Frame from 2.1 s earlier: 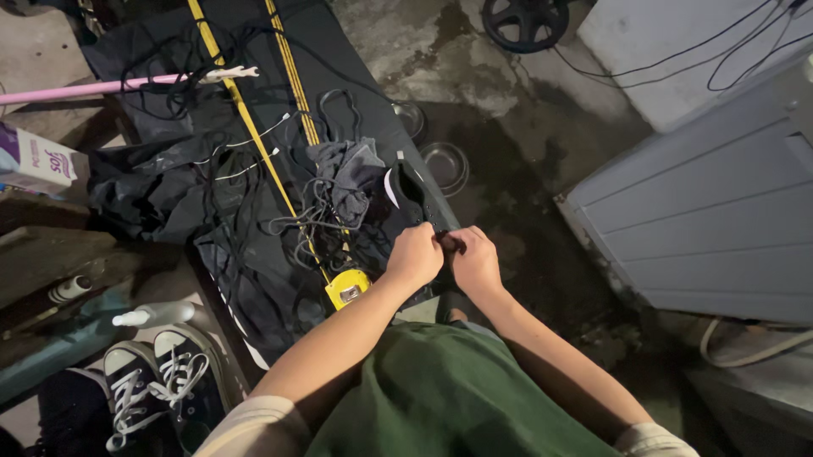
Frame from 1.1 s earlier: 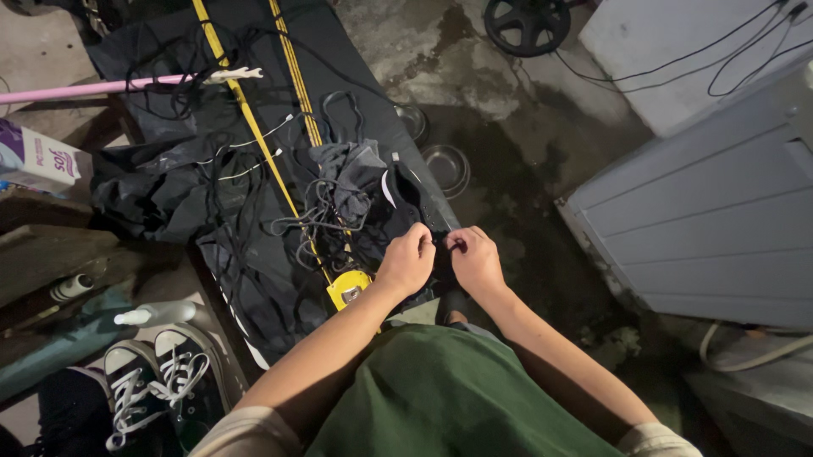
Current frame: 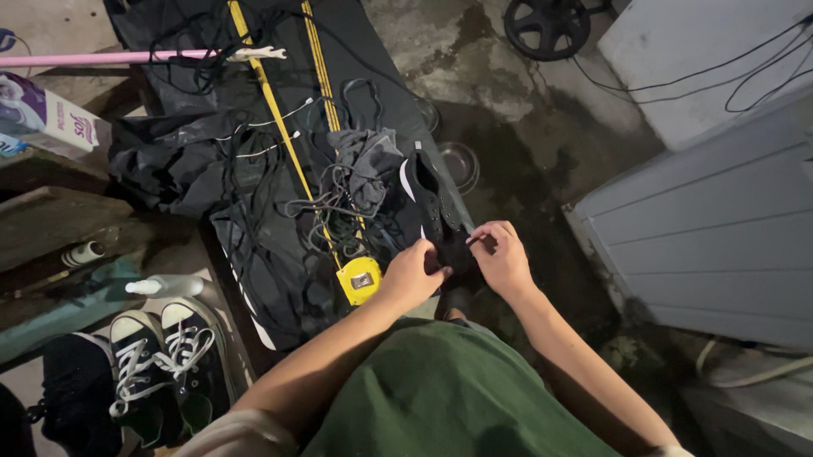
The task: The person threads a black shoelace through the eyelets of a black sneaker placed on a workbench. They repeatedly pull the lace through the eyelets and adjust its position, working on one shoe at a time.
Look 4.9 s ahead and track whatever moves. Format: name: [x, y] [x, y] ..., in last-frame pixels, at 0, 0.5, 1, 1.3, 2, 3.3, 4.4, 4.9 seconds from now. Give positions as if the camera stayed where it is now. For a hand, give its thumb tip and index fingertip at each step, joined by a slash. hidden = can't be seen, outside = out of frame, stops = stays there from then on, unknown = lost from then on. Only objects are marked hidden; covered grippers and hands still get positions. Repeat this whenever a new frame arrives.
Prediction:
black shoelace: [467, 241] [454, 233] [450, 206] [432, 198] [454, 182] [483, 240] [467, 265] [434, 253]
left hand: [446, 272]/[430, 260] [434, 253]/[429, 255] [450, 200]/[435, 212] [403, 189]/[395, 211] [454, 174]/[457, 174] [476, 230]/[459, 235] [405, 240]/[412, 229] [431, 253]/[440, 249]
right hand: [473, 245]/[474, 237] [485, 237]/[481, 227] [453, 215]/[436, 210] [469, 200]/[456, 204] [473, 171]/[437, 173] [495, 229]/[489, 250] [546, 278]/[536, 287] [446, 267]/[426, 263]

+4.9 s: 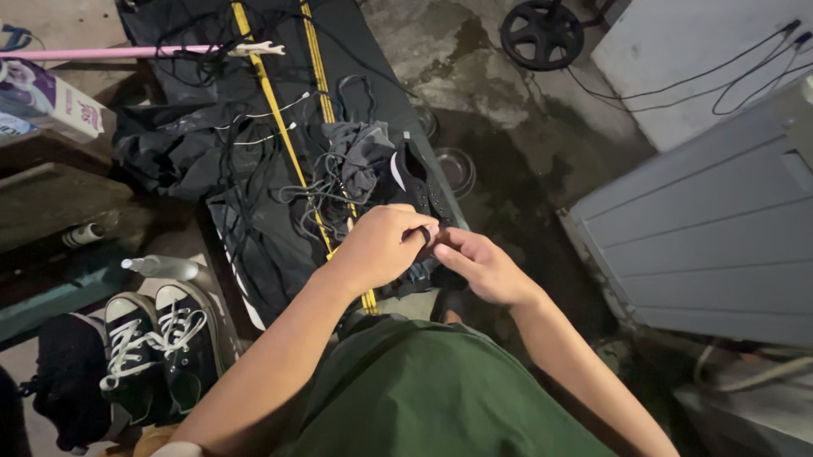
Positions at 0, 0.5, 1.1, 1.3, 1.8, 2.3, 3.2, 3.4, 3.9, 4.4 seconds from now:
black shoelace: [428, 236] [415, 236] [426, 241] [427, 236] [444, 232] [448, 229] [422, 274] [416, 276] [417, 276] [424, 253]
left hand: [424, 234]/[433, 232] [413, 233]/[420, 219] [403, 236]/[404, 246] [403, 224]/[401, 229] [401, 236]/[400, 240] [400, 241]/[407, 234] [402, 227]/[412, 242] [406, 232]/[399, 216] [411, 234]/[414, 237] [418, 232]/[411, 237]
right hand: [439, 250]/[420, 248] [417, 249]/[406, 250] [449, 245]/[448, 250] [457, 238]/[455, 245] [495, 225]/[492, 233] [501, 223]/[495, 232] [448, 298]/[443, 304] [431, 313]/[431, 316] [435, 307]/[432, 304] [440, 243]/[435, 231]

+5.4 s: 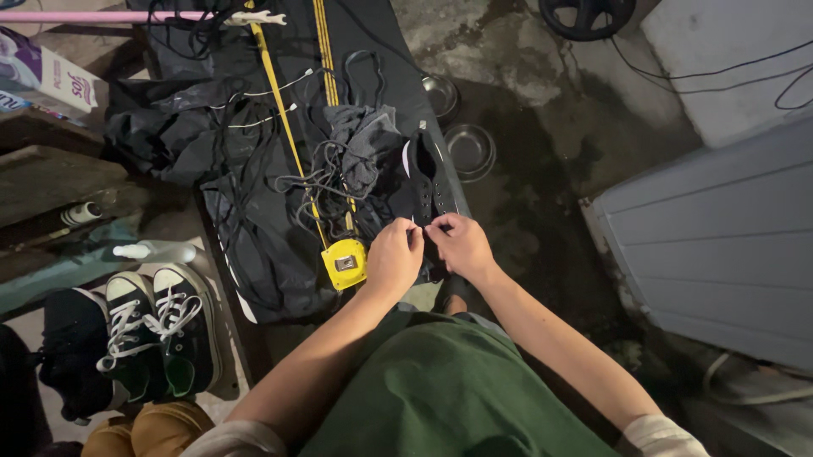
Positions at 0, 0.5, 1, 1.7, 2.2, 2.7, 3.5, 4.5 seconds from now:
black sneaker with white sole: [427, 196] [430, 196] [432, 198] [428, 194] [425, 195] [447, 193] [443, 192] [429, 197]
black shoelace: [420, 228] [422, 224] [425, 226] [430, 217] [432, 218] [441, 223] [438, 226] [431, 206]
left hand: [419, 230]/[410, 230] [417, 226]/[409, 229] [418, 229]/[412, 231] [422, 228]/[428, 209] [420, 232]/[419, 224] [424, 216]/[425, 218] [439, 203]/[435, 193] [438, 190]/[421, 189]
right hand: [427, 229]/[429, 232] [430, 227]/[421, 223] [429, 230]/[420, 231] [434, 231]/[439, 221] [443, 225]/[445, 219] [424, 251]/[455, 229] [431, 244]/[437, 259] [427, 240]/[422, 229]

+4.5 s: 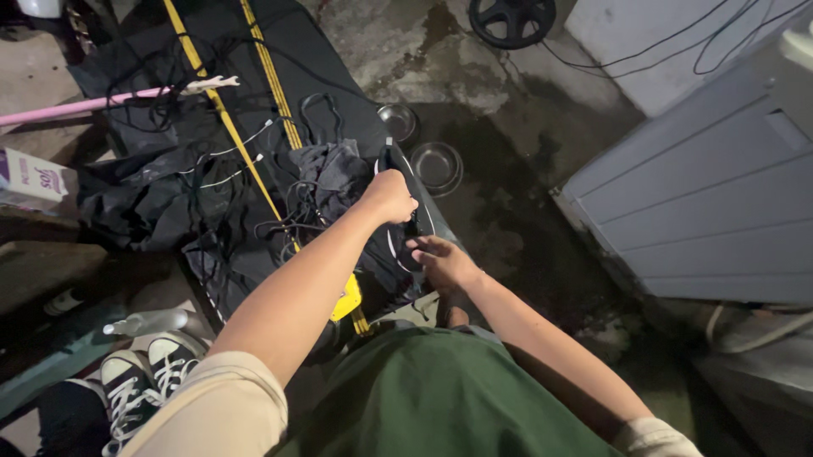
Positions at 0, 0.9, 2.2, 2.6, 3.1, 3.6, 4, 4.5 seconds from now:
black sneaker with white sole: [408, 213] [411, 204] [409, 222] [414, 222] [407, 225] [410, 224] [415, 216] [398, 232]
black shoelace: [413, 222] [400, 192] [318, 172] [353, 186] [345, 191] [344, 187] [344, 176] [331, 168]
left hand: [417, 205]/[400, 208] [401, 162]/[392, 170] [221, 73]/[231, 77] [272, 83]/[279, 95] [280, 55]/[285, 66] [277, 51]/[284, 65] [302, 29]/[303, 49] [269, 8]/[269, 22]
right hand: [415, 255]/[409, 245] [416, 260]/[430, 253] [439, 255]/[453, 263] [440, 258]/[446, 272] [448, 255]/[438, 273] [441, 265]/[427, 260] [411, 274]/[416, 241] [434, 279]/[428, 248]

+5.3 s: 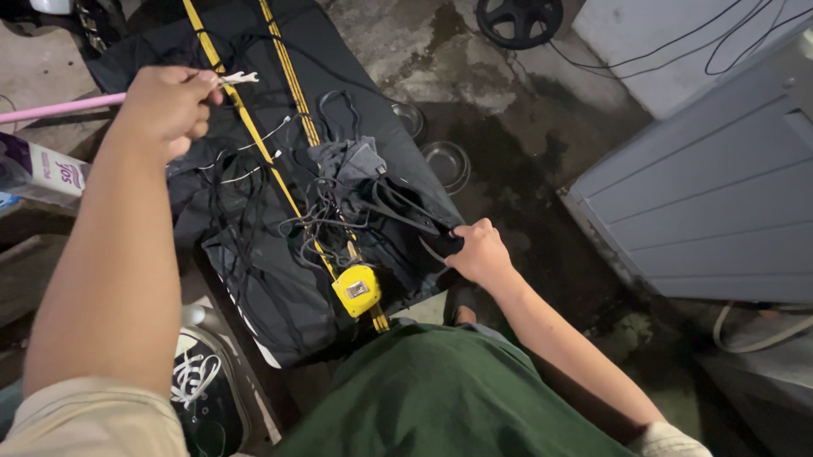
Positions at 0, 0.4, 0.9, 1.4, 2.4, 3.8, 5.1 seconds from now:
black sneaker with white sole: [417, 221] [416, 219] [433, 220] [433, 225] [424, 222] [408, 220] [427, 223]
black shoelace: [318, 180] [318, 190] [341, 191] [435, 220] [423, 206] [437, 246] [435, 251]
left hand: [213, 77]/[217, 93] [207, 98]/[209, 104] [425, 240]/[430, 196] [420, 222]/[426, 216] [405, 184]/[403, 181] [440, 253]/[430, 241] [431, 256]/[427, 249]
right hand: [450, 261]/[454, 232] [452, 262]/[457, 232] [453, 255]/[459, 234] [483, 224]/[480, 227] [470, 225]/[460, 231] [455, 253]/[453, 257] [447, 256]/[447, 245]

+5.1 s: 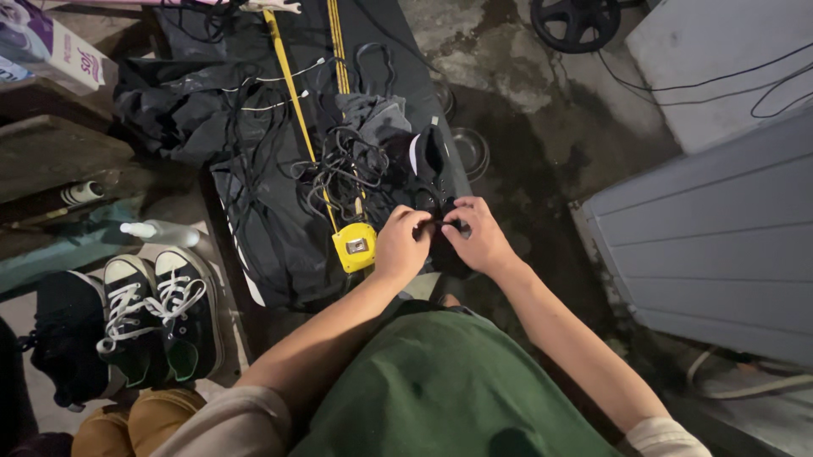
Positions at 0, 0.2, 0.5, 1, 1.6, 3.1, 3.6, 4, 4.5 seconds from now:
black sneaker with white sole: [433, 193] [432, 192] [433, 188] [433, 187] [435, 191] [437, 204] [440, 212] stops
black shoelace: [436, 222] [437, 221] [438, 218] [434, 210] [444, 212] [450, 196] [461, 186] [464, 171] [463, 169]
left hand: [431, 226]/[428, 219] [428, 224]/[430, 219] [428, 224]/[429, 216] [430, 227]/[429, 218] [429, 230]/[428, 217] [449, 197]/[447, 195] [468, 172]/[456, 168] [489, 149]/[479, 140] [464, 139]/[458, 131]
right hand: [446, 231]/[448, 220] [446, 233]/[446, 218] [452, 233]/[446, 216] [435, 207]/[438, 205] [457, 202]/[456, 205] [463, 234]/[467, 228] [461, 240]/[470, 228] [455, 206]/[458, 195] [482, 168]/[476, 166]

